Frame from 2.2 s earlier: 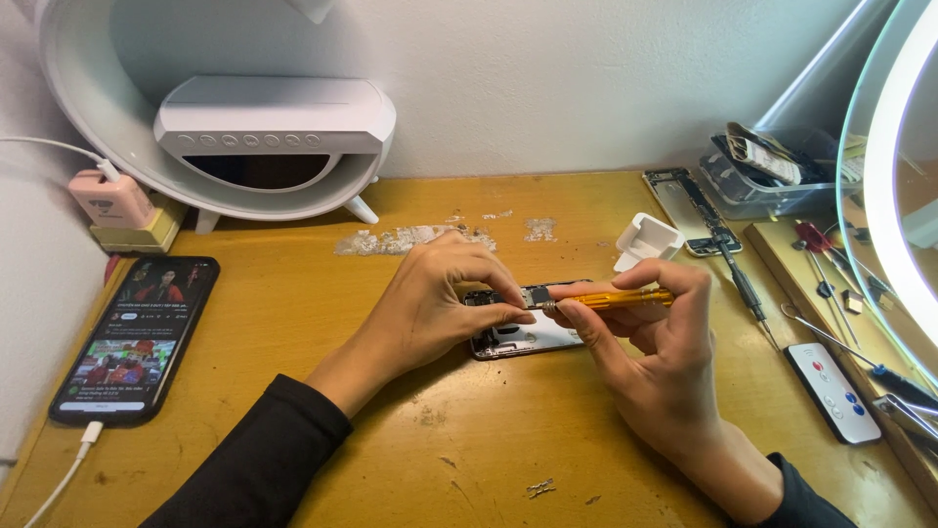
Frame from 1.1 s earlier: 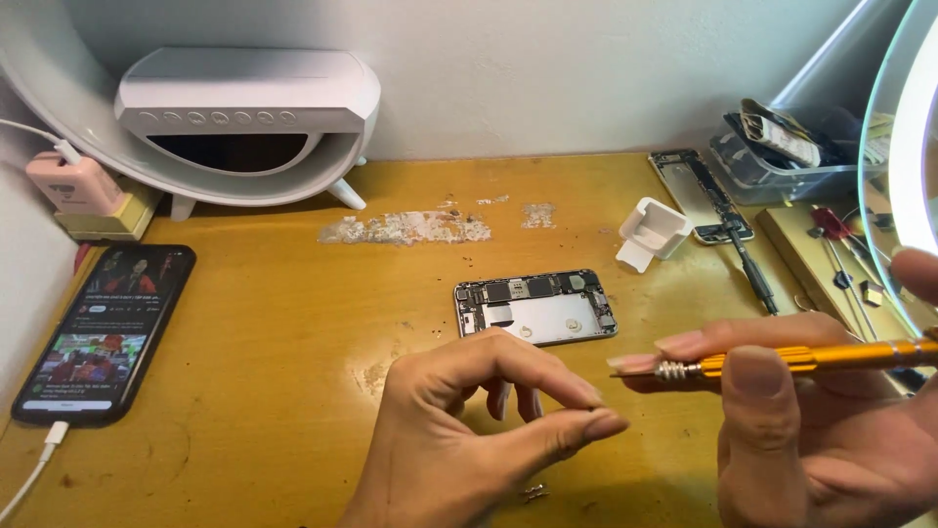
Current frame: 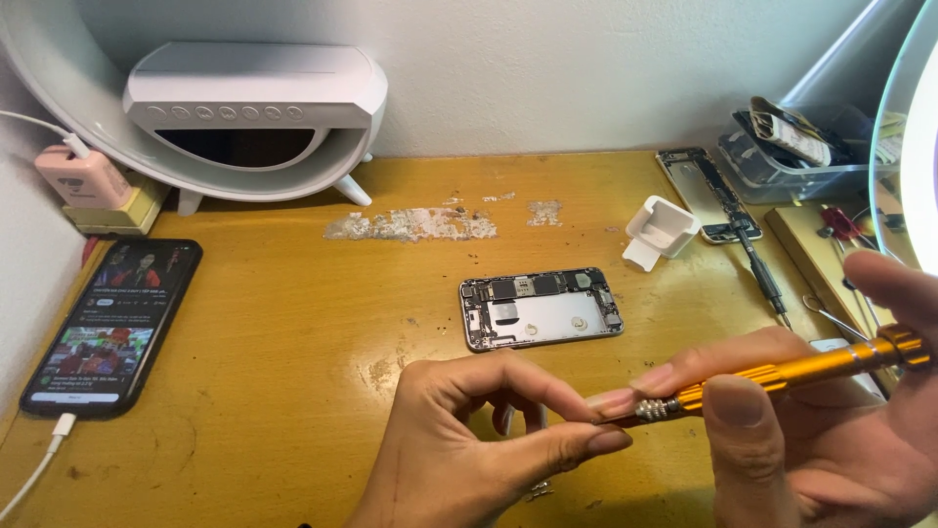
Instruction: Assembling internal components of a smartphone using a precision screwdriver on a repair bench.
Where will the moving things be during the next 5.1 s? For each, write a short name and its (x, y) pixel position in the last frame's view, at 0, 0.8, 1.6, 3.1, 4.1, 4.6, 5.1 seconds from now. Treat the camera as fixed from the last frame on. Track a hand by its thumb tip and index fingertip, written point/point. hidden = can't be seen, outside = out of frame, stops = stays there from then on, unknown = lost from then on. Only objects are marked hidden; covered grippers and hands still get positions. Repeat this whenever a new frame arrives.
orange precision screwdriver: (774, 378) (741, 360) (687, 271) (657, 262) (665, 266) stops
left hand: (618, 433)/(590, 419) (611, 422)/(585, 414) (520, 357)/(505, 293) (509, 353)/(498, 280) (510, 353)/(501, 286) stops
right hand: (724, 364)/(838, 260) (700, 334)/(797, 253) (644, 283)/(713, 214) (636, 269)/(656, 204) (623, 281)/(670, 212) (617, 288)/(662, 208) (635, 287)/(667, 214)

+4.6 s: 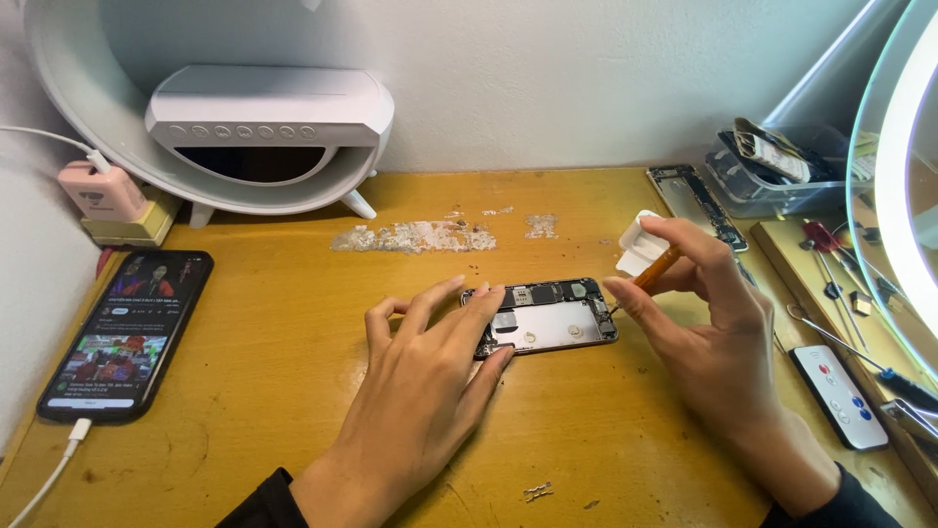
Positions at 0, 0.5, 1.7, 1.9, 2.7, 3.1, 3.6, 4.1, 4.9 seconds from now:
orange precision screwdriver: (649, 274) (653, 274) (630, 219) (629, 252) (596, 318) (616, 315) (622, 330) stops
left hand: (510, 357)/(501, 293) (510, 356)/(501, 294) (507, 356)/(502, 304) (507, 350)/(503, 309) (520, 354)/(506, 351) (526, 363)/(509, 359) (519, 369)/(513, 358) (523, 374)/(516, 361) (522, 379)/(516, 365)
right hand: (609, 294)/(648, 220) (626, 293)/(654, 226) (593, 233)/(638, 173) (584, 270)/(645, 192) (546, 341)/(617, 252) (569, 325)/(659, 241) (568, 340)/(664, 259) (566, 344)/(661, 261) (563, 345)/(658, 265)

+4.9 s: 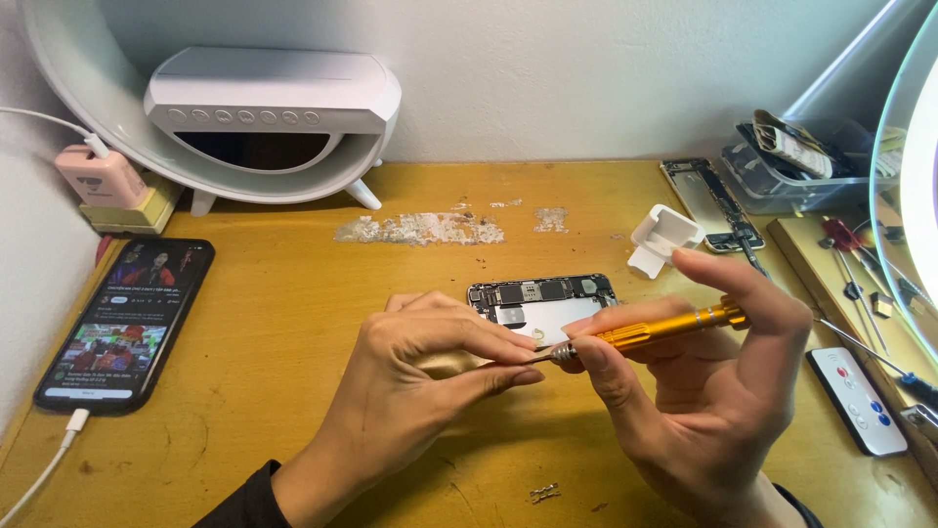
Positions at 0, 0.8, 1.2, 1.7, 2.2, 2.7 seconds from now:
orange precision screwdriver: (639, 334) (644, 330) (645, 330) (640, 330) (671, 303) (676, 253)
left hand: (535, 380)/(528, 365) (535, 378)/(529, 360) (536, 379)/(530, 359) (538, 383)/(532, 364) (546, 373)/(528, 311) (514, 352)/(506, 294)
right hand: (579, 346)/(684, 263) (588, 340)/(691, 260) (585, 339)/(688, 259) (578, 340)/(680, 259) (611, 303)/(734, 225) (637, 254)/(693, 192)

